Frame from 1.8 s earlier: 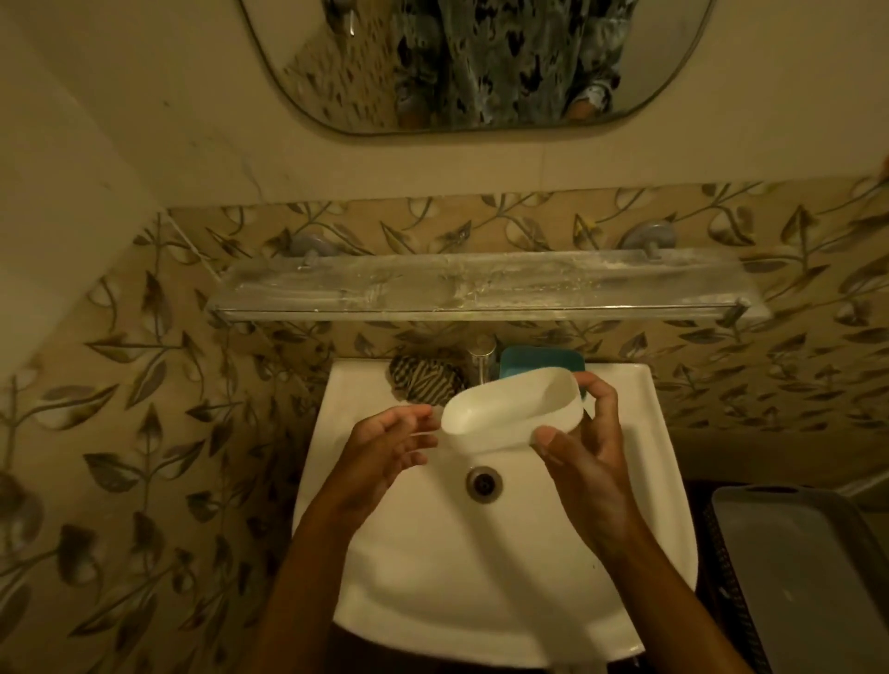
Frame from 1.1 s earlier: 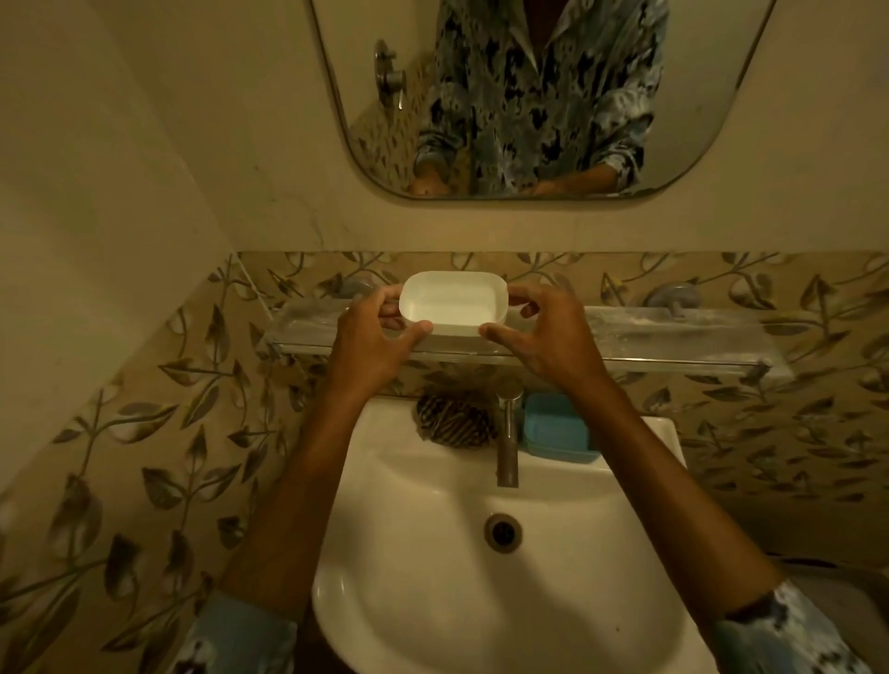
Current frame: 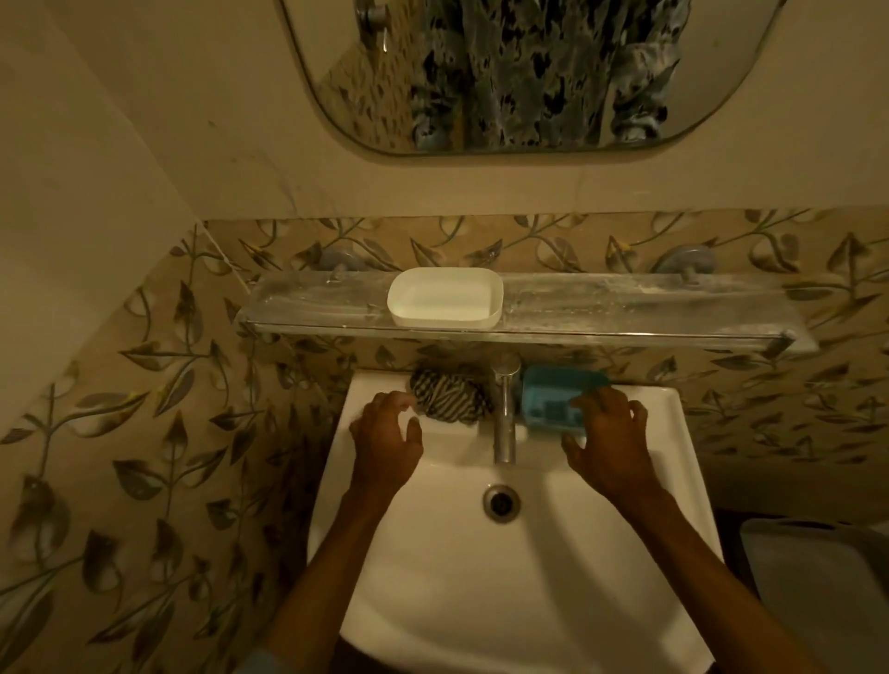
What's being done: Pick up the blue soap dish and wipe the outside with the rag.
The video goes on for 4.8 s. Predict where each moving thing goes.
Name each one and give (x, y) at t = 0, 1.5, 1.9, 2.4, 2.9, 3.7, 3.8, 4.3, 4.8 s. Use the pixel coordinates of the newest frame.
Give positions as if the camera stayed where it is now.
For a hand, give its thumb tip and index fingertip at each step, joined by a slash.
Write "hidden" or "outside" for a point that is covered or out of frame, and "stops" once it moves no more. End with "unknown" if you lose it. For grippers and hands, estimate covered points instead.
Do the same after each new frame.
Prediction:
blue soap dish: (563, 397) (629, 577) (577, 657) (621, 629) (614, 583) (633, 663) (621, 661) (599, 596) outside
checkered rag: (449, 396) (466, 552) (524, 526) (605, 562) (653, 632) (606, 553) (559, 505) (652, 609) (487, 482)
left hand: (414, 421)/(413, 402) (455, 491)/(446, 497) (544, 470)/(520, 475) (571, 524)/(578, 475) (609, 572)/(622, 521) (570, 505)/(583, 463) (528, 463)/(544, 428) (604, 576)/(622, 524) (440, 427)/(456, 398)
right hand: (565, 440)/(573, 405) (620, 546)/(611, 535) (575, 563)/(560, 581) (606, 551)/(575, 548) (612, 544)/(584, 548) (621, 565)/(588, 571) (617, 575)/(591, 582) (608, 573)/(579, 580) (717, 586)/(670, 568)

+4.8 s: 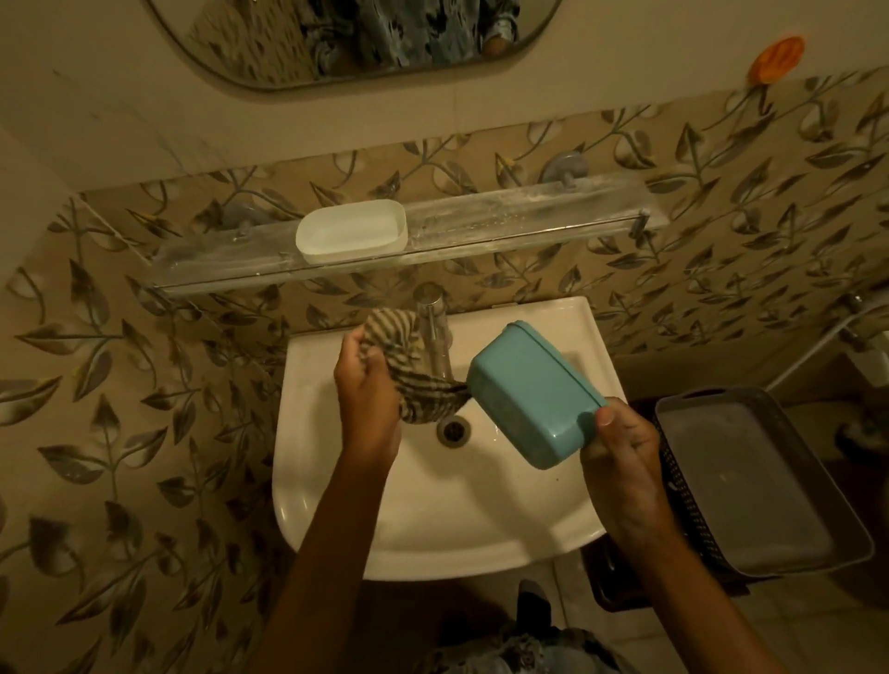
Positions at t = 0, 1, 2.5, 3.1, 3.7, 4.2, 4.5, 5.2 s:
blue soap dish: (536, 395) (489, 402) (483, 393) (489, 410) (491, 418) (503, 430) (490, 419) (516, 399)
checkered rag: (407, 368) (425, 402) (467, 407) (474, 450) (469, 409) (490, 407) (463, 455) (489, 490)
left hand: (369, 350)/(380, 321) (397, 378)/(413, 351) (438, 351)/(444, 318) (441, 360)/(456, 333) (449, 381)/(463, 351) (491, 419)/(516, 397) (432, 358)/(459, 348) (449, 429)/(471, 414)
right hand: (596, 404)/(567, 408) (526, 402)/(505, 399) (501, 380)/(490, 398) (509, 402)/(502, 420) (504, 408)/(491, 420) (513, 414)/(493, 423) (525, 415)/(513, 432) (559, 407)/(549, 389)

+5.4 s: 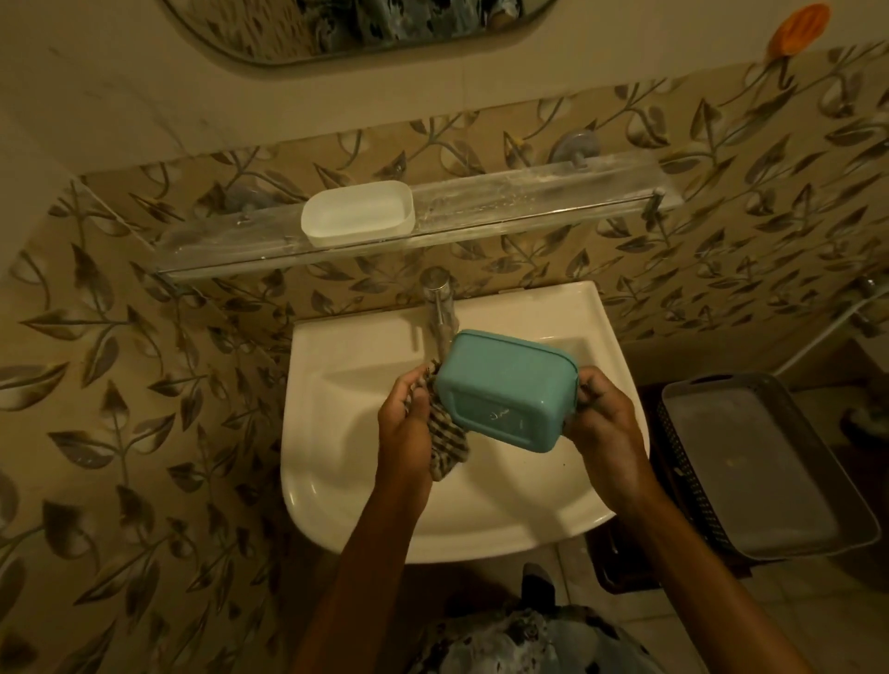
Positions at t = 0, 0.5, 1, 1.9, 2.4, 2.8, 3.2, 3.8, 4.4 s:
blue soap dish: (507, 389) (525, 389) (544, 382) (481, 350) (497, 361) (528, 360) (533, 362) (519, 372) (523, 364)
checkered rag: (440, 428) (446, 359) (536, 367) (543, 354) (514, 350) (433, 391) (487, 466) (466, 427) (477, 336)
left hand: (416, 389)/(434, 365) (445, 354)/(445, 318) (531, 372)/(541, 334) (553, 379)/(567, 345) (532, 372)/(537, 337) (409, 331)/(429, 302) (446, 409)/(463, 385) (433, 369)/(451, 340) (484, 339)/(478, 299)
right hand: (563, 409)/(545, 379) (610, 354)/(565, 383) (608, 347)/(563, 380) (566, 337)/(537, 358) (569, 331)/(541, 360) (611, 331)/(574, 361) (622, 327)/(555, 329) (577, 350)/(536, 356) (568, 312)/(539, 349)

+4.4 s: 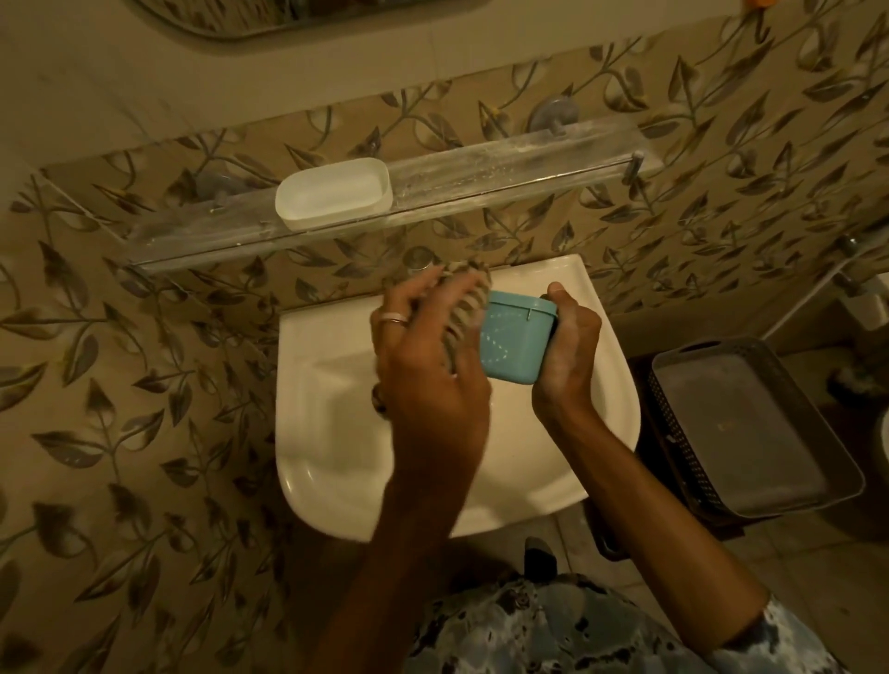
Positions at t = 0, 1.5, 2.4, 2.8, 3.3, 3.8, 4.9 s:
blue soap dish: (508, 336) (524, 345) (519, 357) (531, 344) (515, 367) (529, 346) (504, 386)
checkered rag: (458, 308) (484, 324) (491, 410) (422, 403) (492, 308) (533, 410) (469, 348)
left hand: (465, 310)/(458, 270) (495, 337)/(501, 307) (464, 320)/(476, 296) (374, 358)/(391, 348) (498, 304)/(501, 270) (503, 413)/(537, 374) (467, 336)/(495, 307)
right hand: (551, 281)/(524, 320) (575, 295)/(549, 332) (566, 313)/(543, 344) (595, 311)/(531, 318) (551, 320)/(512, 321) (586, 316)/(536, 322) (546, 339)/(508, 349)

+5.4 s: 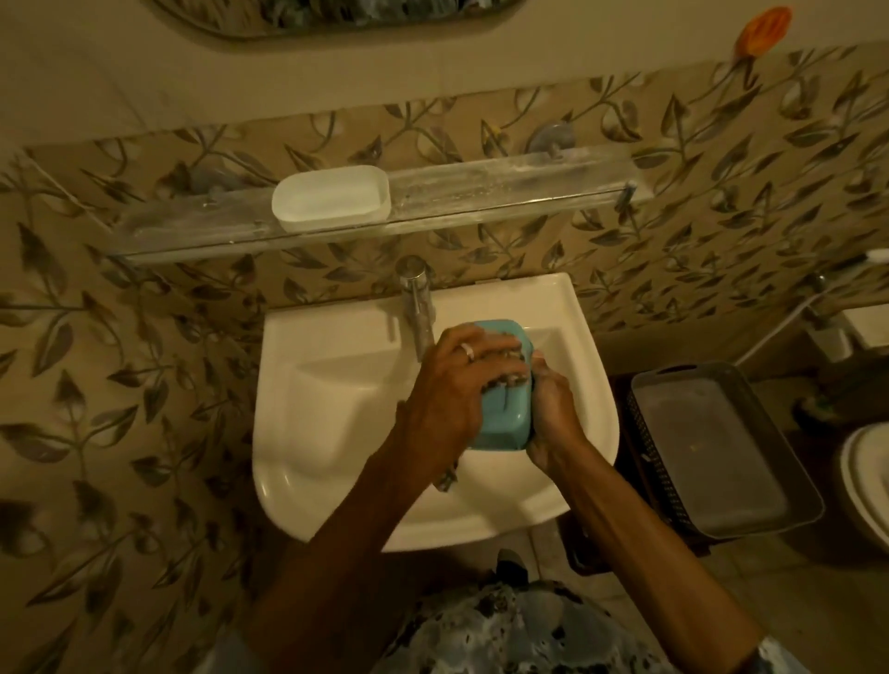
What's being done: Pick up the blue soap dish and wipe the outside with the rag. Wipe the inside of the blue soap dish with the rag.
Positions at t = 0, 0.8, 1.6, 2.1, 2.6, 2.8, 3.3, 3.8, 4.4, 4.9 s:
blue soap dish: (499, 389) (497, 370) (495, 348) (510, 327) (503, 328) (517, 318) (462, 375) (470, 386) (519, 396) (506, 413)
checkered rag: (479, 382) (469, 354) (542, 358) (440, 397) (453, 377) (511, 420) (413, 446) (415, 469) (403, 378) (500, 406)
left hand: (521, 393)/(511, 366) (462, 367)/(483, 341) (513, 396)/(548, 356) (419, 369)/(441, 339) (452, 377)/(434, 340) (505, 410)/(525, 368) (389, 372)/(435, 387) (418, 398)/(428, 387) (392, 354)/(389, 325) (491, 412)/(474, 379)
right hand: (534, 352)/(495, 362) (546, 341)/(506, 343) (545, 332)/(505, 343) (565, 306)/(523, 305) (545, 326)/(523, 318) (558, 313)/(545, 305) (462, 405)/(447, 381) (488, 399)/(501, 344) (567, 369)/(544, 372) (544, 382)/(526, 374)

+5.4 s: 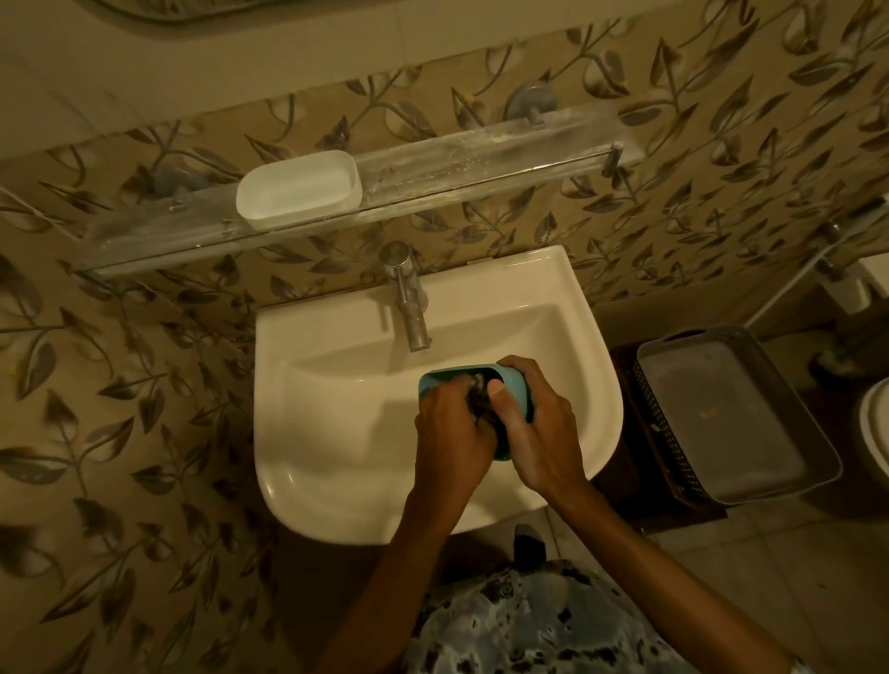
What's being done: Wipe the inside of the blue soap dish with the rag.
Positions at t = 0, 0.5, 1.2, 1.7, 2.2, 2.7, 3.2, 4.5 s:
blue soap dish: (475, 403) (479, 386) (474, 383) (483, 388) (482, 385) (499, 386) (493, 378) (487, 382)
checkered rag: (479, 393) (488, 393) (493, 375) (461, 378) (509, 373) (500, 373) (523, 371) (488, 401)
left hand: (490, 399)/(487, 387) (478, 391)/(483, 363) (510, 374)/(504, 367) (451, 359)/(464, 362) (524, 376)/(530, 375) (490, 374)/(481, 353) (543, 377)/(539, 376) (482, 401)/(492, 364)
right hand: (496, 379)/(495, 363) (508, 350)/(497, 340) (513, 355)/(502, 339) (508, 369)/(508, 342) (528, 354)/(508, 344) (534, 360)/(524, 340) (549, 359)/(530, 340) (528, 348)/(511, 329)

